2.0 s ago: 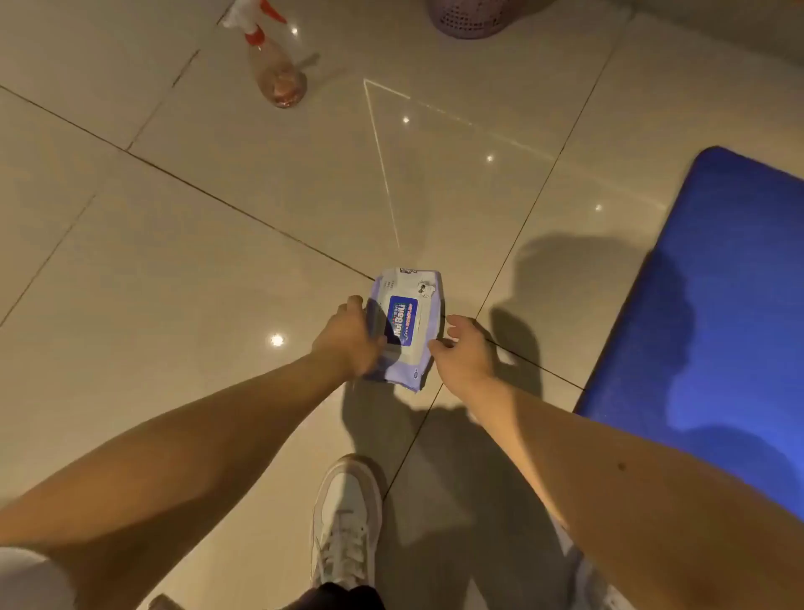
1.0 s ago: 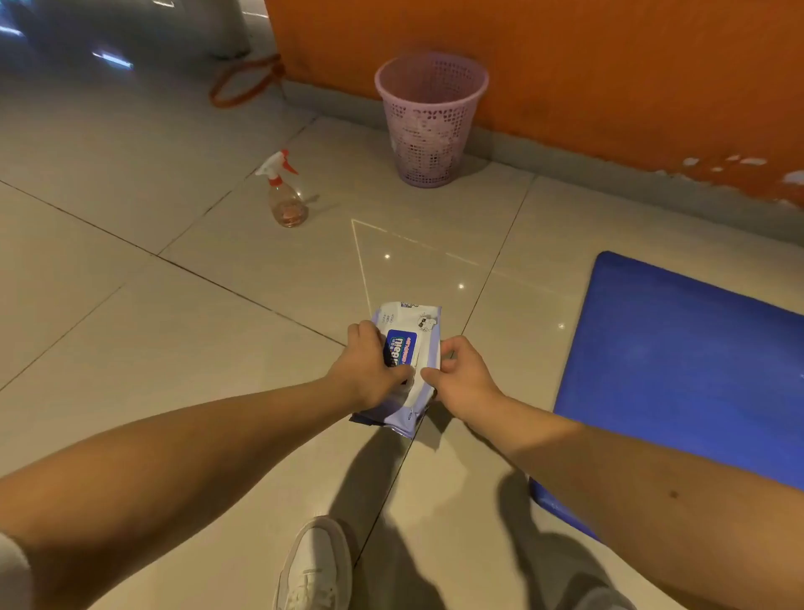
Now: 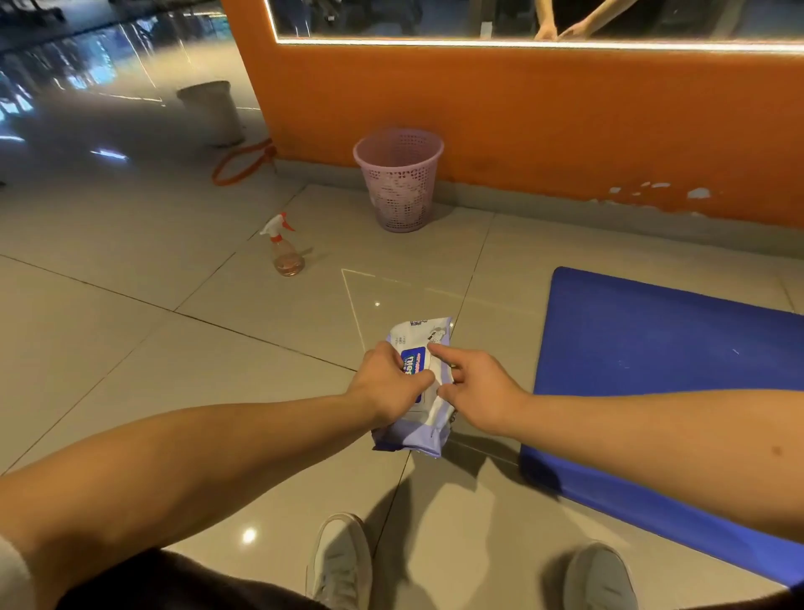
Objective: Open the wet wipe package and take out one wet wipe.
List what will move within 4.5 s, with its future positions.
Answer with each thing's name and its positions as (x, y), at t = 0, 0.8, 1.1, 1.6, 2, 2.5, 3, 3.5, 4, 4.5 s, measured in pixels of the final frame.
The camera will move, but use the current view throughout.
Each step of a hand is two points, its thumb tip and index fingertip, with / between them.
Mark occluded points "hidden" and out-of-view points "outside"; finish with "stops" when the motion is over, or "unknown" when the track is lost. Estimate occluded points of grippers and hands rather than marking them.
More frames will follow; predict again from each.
purple and white wet wipe package: (417, 384) (447, 372) (445, 376) (457, 379) (462, 387) (464, 391) (446, 375) (456, 381) (461, 386) (461, 385)
left hand: (429, 373)/(404, 362) (409, 385)/(435, 361) (424, 381)/(427, 370) (433, 378)/(445, 359) (436, 381)/(452, 363) (443, 384)/(459, 370) (424, 377)/(433, 353) (435, 382)/(446, 358) (439, 388)/(451, 369) (432, 383)/(448, 365)
right hand: (445, 389)/(433, 345) (469, 386)/(461, 331) (471, 384)/(449, 343) (470, 380)/(463, 356) (464, 374)/(464, 373) (466, 372)/(471, 379) (467, 384)/(468, 389) (457, 371)/(460, 369) (471, 388)/(476, 394) (468, 365)/(474, 370)

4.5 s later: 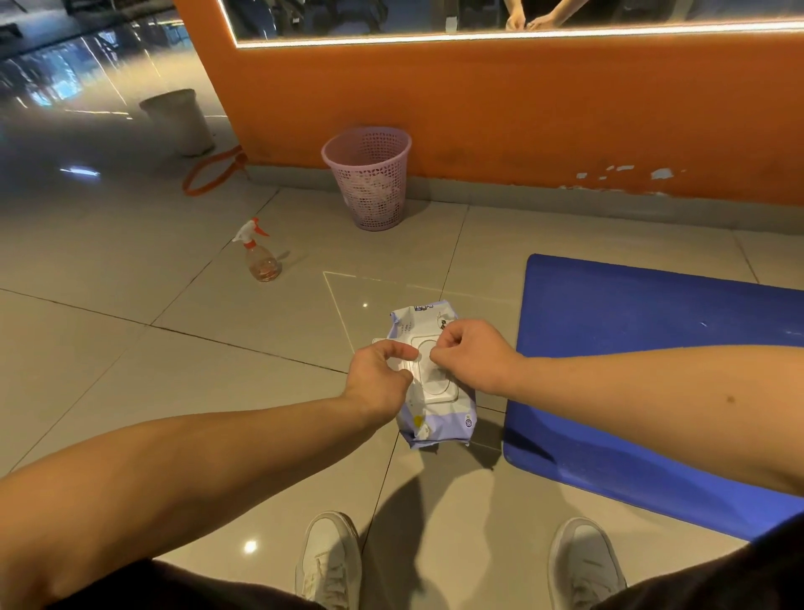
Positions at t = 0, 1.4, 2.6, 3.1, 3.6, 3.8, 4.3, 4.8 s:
purple and white wet wipe package: (431, 375) (429, 362) (426, 365) (422, 367) (420, 372) stops
white wet wipe: hidden hidden hidden hidden hidden (427, 362) (428, 366) (451, 321)
left hand: (403, 375)/(417, 356) (404, 362)/(415, 347) (414, 351)/(415, 343) (409, 351)/(410, 345) (409, 357)/(411, 350) (407, 357)/(409, 350) (404, 356)/(406, 348) (400, 357)/(401, 350)
right hand: (437, 355)/(443, 359) (450, 351)/(446, 350) (438, 362)/(443, 352) (447, 345)/(441, 340) (435, 353)/(441, 356) (438, 343)/(443, 352) (437, 351)/(436, 356) (470, 306)/(471, 310)

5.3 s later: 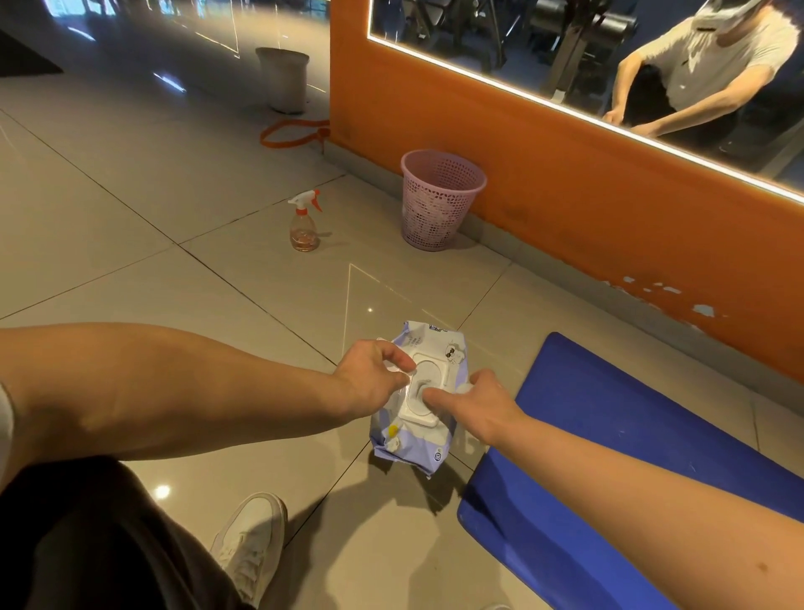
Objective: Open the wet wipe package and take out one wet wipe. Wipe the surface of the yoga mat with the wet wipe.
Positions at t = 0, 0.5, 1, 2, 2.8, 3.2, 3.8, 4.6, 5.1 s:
purple and white wet wipe package: (421, 396) (426, 404) (429, 404) (386, 400) (335, 384) (326, 395) stops
white wet wipe: (464, 390) (475, 435) (468, 431) (430, 425) (368, 386) (394, 374) (545, 402) (518, 421) (523, 423)
left hand: (408, 375)/(413, 368) (406, 382)/(415, 381) (376, 357)/(391, 355) (374, 369)/(372, 359) (331, 360)/(319, 367) (369, 349)/(365, 346) (505, 386)/(507, 376) (504, 410)/(494, 383) (501, 428)/(487, 345)
right hand: (427, 392)/(465, 384) (432, 394)/(441, 388) (439, 385)/(448, 388) (385, 396)/(403, 392) (358, 368)/(362, 375) (406, 369)/(403, 364) (570, 391)/(555, 392) (528, 403)/(526, 410) (577, 425)/(554, 405)

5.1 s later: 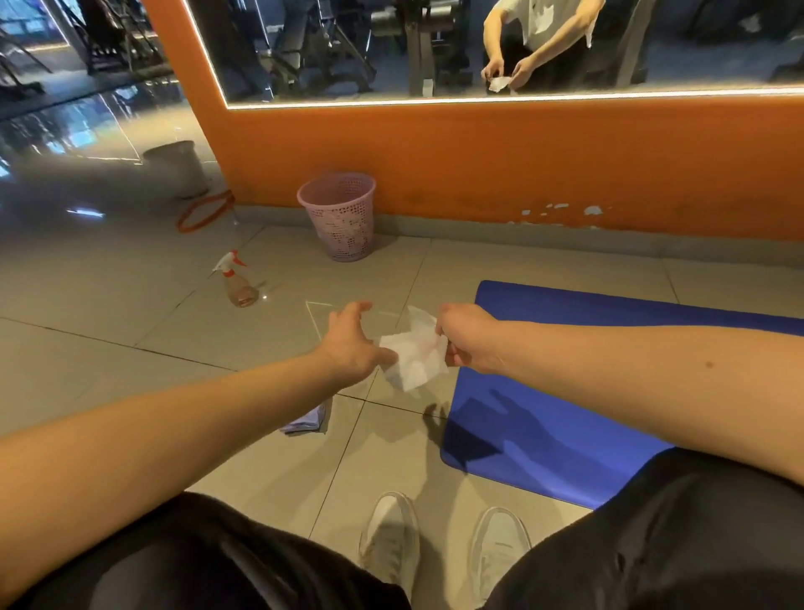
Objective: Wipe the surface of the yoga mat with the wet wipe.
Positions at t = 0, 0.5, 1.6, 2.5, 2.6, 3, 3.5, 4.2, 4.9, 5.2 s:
white wet wipe: (415, 351) (466, 365) (518, 414) (499, 433) (486, 440) (487, 420) (469, 421) (472, 391) (505, 409) (493, 454)
left hand: (395, 360)/(369, 307) (435, 348)/(443, 350) (488, 417)/(493, 410) (450, 453)/(446, 428) (449, 453)/(442, 430) (449, 453)/(441, 433) (440, 448)/(439, 440) (445, 454)/(440, 444) (451, 450)/(443, 434) (459, 445)/(454, 422)
right hand: (451, 335)/(434, 328) (472, 368)/(487, 365) (517, 409)/(516, 413) (484, 464)/(483, 432) (484, 485)/(471, 441) (477, 451)/(480, 415) (474, 454)/(460, 419) (468, 417)/(469, 387) (498, 445)/(503, 414) (497, 466)/(485, 444)

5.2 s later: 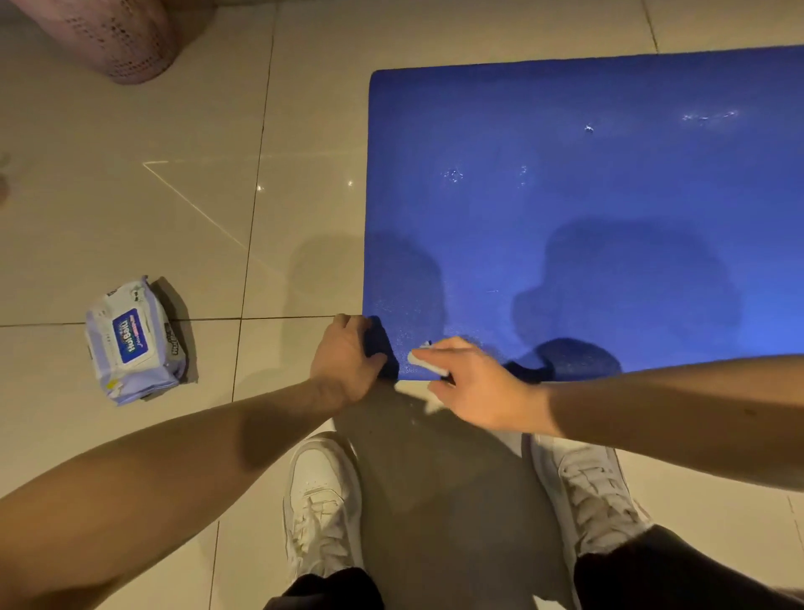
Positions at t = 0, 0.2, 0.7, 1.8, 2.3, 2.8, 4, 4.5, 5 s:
white wet wipe: (427, 360) (438, 347) (432, 359) (420, 324) (445, 301) (439, 285) (443, 205) (385, 236) (366, 247)
left hand: (381, 354)/(369, 322) (402, 343)/(402, 334) (415, 354)/(410, 355) (377, 359)/(366, 312) (376, 358)/(365, 309) (376, 357)/(364, 309) (385, 330)/(369, 297) (384, 317)/(382, 292) (386, 315)/(387, 293)
right hand: (435, 377)/(415, 347) (444, 348)/(429, 322) (441, 346)/(446, 317) (435, 353)/(421, 316) (445, 354)/(430, 308) (417, 328)/(424, 285) (437, 239)/(441, 202) (408, 264)/(387, 232) (377, 276)/(362, 247)

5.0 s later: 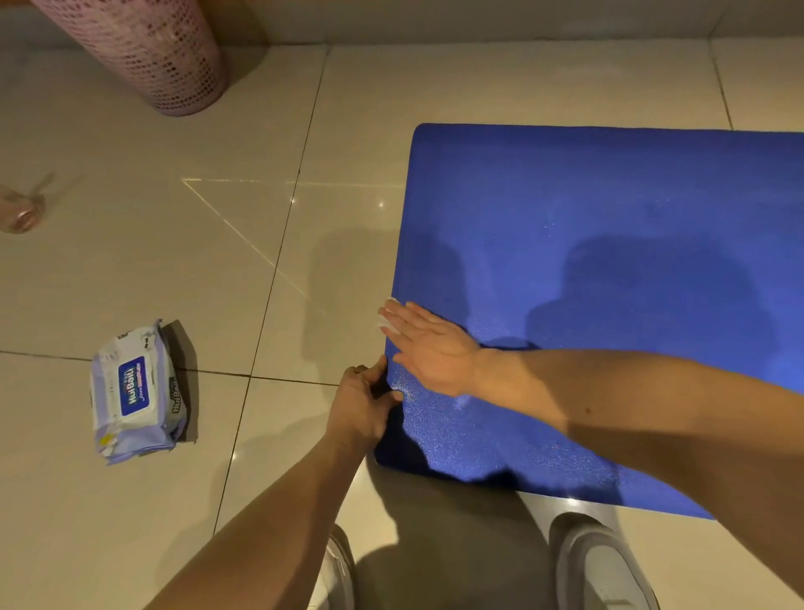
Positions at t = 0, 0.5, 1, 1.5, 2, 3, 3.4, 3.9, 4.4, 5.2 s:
white wet wipe: (391, 316) (448, 259) (454, 300) (456, 349) (446, 368) (459, 380) (465, 369) (477, 268) (442, 255) (490, 196)
left hand: (404, 395)/(408, 368) (395, 398)/(402, 366) (450, 313)/(422, 319) (429, 351)/(432, 348) (412, 348)/(419, 357) (425, 360)/(421, 358) (460, 357)/(464, 364) (416, 315)/(405, 305) (405, 309)/(404, 297) (404, 305)/(401, 294)
right hand: (398, 350)/(386, 315) (455, 285)/(455, 253) (466, 312)/(469, 289) (494, 339)/(486, 306) (475, 377)/(473, 328) (470, 373)/(478, 361) (464, 338)/(453, 352) (461, 297)/(449, 270) (416, 298)/(423, 256) (469, 231)/(484, 196)

